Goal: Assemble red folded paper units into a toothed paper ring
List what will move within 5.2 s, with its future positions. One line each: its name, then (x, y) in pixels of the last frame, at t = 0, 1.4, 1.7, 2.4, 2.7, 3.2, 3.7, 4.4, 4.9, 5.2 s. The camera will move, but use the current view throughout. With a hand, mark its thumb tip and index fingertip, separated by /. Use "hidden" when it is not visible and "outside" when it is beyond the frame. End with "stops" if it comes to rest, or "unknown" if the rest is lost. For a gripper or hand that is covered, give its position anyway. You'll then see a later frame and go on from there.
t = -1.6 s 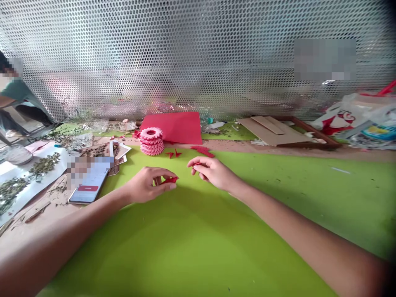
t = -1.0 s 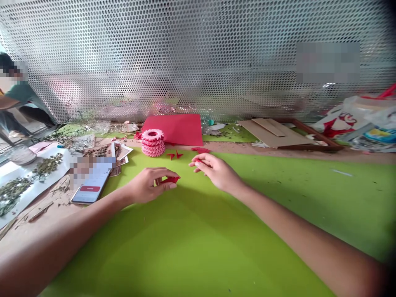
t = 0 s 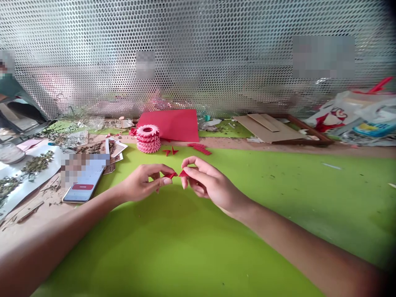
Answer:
toothed strip of red paper units: (170, 176) (169, 180) (169, 181) (170, 178) (170, 178) (170, 178) (169, 178) (169, 181) (170, 182) (171, 186)
left hand: (172, 180)/(174, 177) (172, 183)/(176, 180) (172, 184)/(176, 183) (171, 181)/(174, 176) (172, 182)/(174, 174) (170, 180)/(174, 174) (170, 181)/(174, 174) (173, 187)/(177, 171) (171, 185)/(177, 177) (173, 190)/(177, 181)
right hand: (184, 168)/(182, 170) (179, 174)/(181, 174) (179, 176)/(179, 175) (179, 170)/(178, 173) (180, 170)/(181, 186) (178, 170)/(180, 184) (175, 174)/(180, 190) (174, 179)/(179, 190) (183, 165)/(184, 176) (181, 168)/(175, 159)

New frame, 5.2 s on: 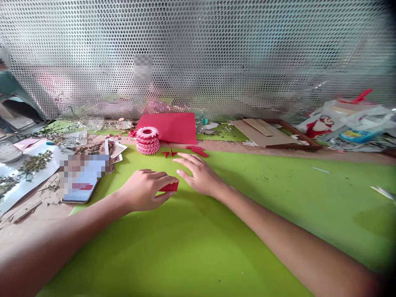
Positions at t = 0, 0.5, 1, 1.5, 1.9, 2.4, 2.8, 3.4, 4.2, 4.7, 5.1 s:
toothed strip of red paper units: (170, 187) (168, 185) (170, 187) (166, 182) (166, 176) (167, 174) (167, 173) (165, 175) (166, 179) stops
red folded paper unit: (173, 153) (172, 154) (192, 162) (188, 167) (187, 168) (194, 166) (218, 143) (209, 173) (186, 178) stops
left hand: (171, 191)/(176, 182) (169, 188)/(174, 181) (173, 192)/(176, 182) (169, 185)/(173, 176) (173, 183)/(174, 176) (172, 180)/(172, 175) (172, 179)/(171, 174) (171, 181)/(171, 174) (172, 186)/(175, 178) stops
right hand: (179, 169)/(174, 161) (177, 152)/(171, 152) (192, 159)/(191, 158) (182, 173)/(185, 168) (183, 167)/(184, 162) (186, 167)/(182, 165) (205, 145)/(204, 149) (196, 158)/(201, 184) (180, 172)/(187, 193) stops

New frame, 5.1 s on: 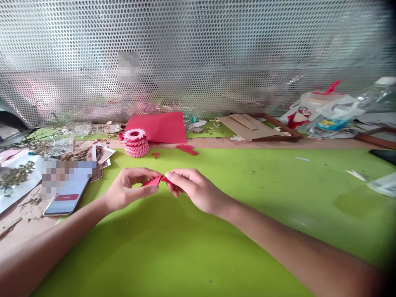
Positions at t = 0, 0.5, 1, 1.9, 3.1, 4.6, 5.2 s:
red folded paper unit: (155, 155) (155, 155) (155, 155) (155, 155) (155, 155) (176, 173) (174, 175)
left hand: (159, 188)/(163, 181) (160, 188)/(163, 181) (160, 187)/(164, 182) (158, 188)/(164, 181) (159, 186)/(161, 169) (157, 184)/(163, 175) (160, 180)/(162, 175)
right hand: (165, 173)/(174, 193) (166, 175)/(175, 192) (166, 177)/(173, 194) (164, 177)/(170, 195) (162, 175)/(168, 190) (177, 168)/(174, 168) (174, 181)/(171, 178)

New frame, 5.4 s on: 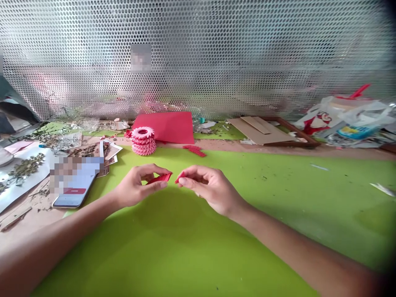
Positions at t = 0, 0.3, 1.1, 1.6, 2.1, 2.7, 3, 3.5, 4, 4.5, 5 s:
toothed strip of red paper units: (161, 178) (162, 179) (161, 181) (162, 183) (166, 187) (168, 183) (170, 181) (170, 181) (170, 176) (170, 179) (171, 176)
left hand: (168, 182)/(169, 177) (169, 183)/(171, 178) (169, 186)/(172, 180) (166, 186)/(173, 180) (166, 189)/(175, 182) (169, 186)/(171, 176) (168, 186)/(167, 179) (168, 185)/(167, 179) (167, 180)/(166, 174) (168, 183)/(156, 193) (168, 181)/(156, 189)
right hand: (178, 181)/(178, 181) (179, 177)/(180, 186) (177, 179)/(178, 191) (175, 179)/(175, 193) (172, 186)/(175, 203) (174, 182)/(177, 193) (176, 181)/(178, 192) (173, 183)/(173, 193) (177, 176)/(176, 192) (175, 178)/(183, 196) (179, 177)/(177, 191)

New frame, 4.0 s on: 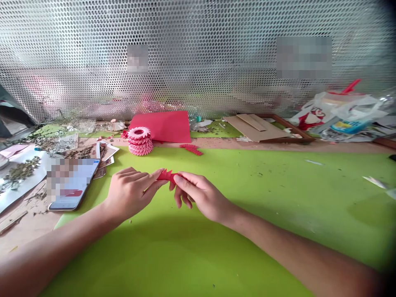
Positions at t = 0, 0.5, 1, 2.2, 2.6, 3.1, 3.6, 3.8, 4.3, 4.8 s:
toothed strip of red paper units: (166, 176) (166, 178) (167, 175) (170, 177) (168, 197) (169, 181) (167, 182) (167, 184) (167, 183) (168, 180)
left hand: (163, 179)/(162, 174) (164, 182)/(153, 192) (164, 180)/(152, 188) (168, 177)/(164, 191) (173, 188)/(168, 203) (168, 183)/(168, 178) (165, 185)/(168, 175) (164, 185)/(170, 178) (163, 186)/(171, 176) (165, 186)/(166, 167)
right hand: (173, 175)/(172, 191) (171, 177)/(180, 195) (175, 176)/(173, 190) (176, 171)/(179, 190) (173, 185)/(185, 204) (173, 176)/(181, 196) (171, 178)/(177, 195) (169, 182)/(177, 197) (171, 178)/(177, 196) (173, 177)/(178, 194)

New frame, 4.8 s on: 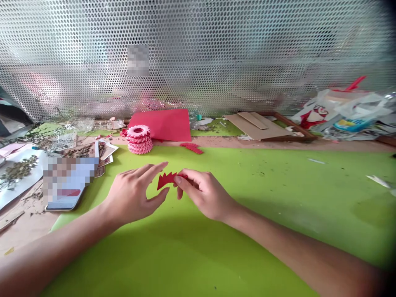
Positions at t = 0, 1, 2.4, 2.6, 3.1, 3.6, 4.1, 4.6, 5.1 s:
left hand: (165, 186)/(167, 166) (175, 185)/(167, 191) (173, 189)/(171, 178) (172, 190)/(173, 178) (177, 185)/(172, 191) (175, 187)/(171, 193) (168, 185)/(169, 178) stops

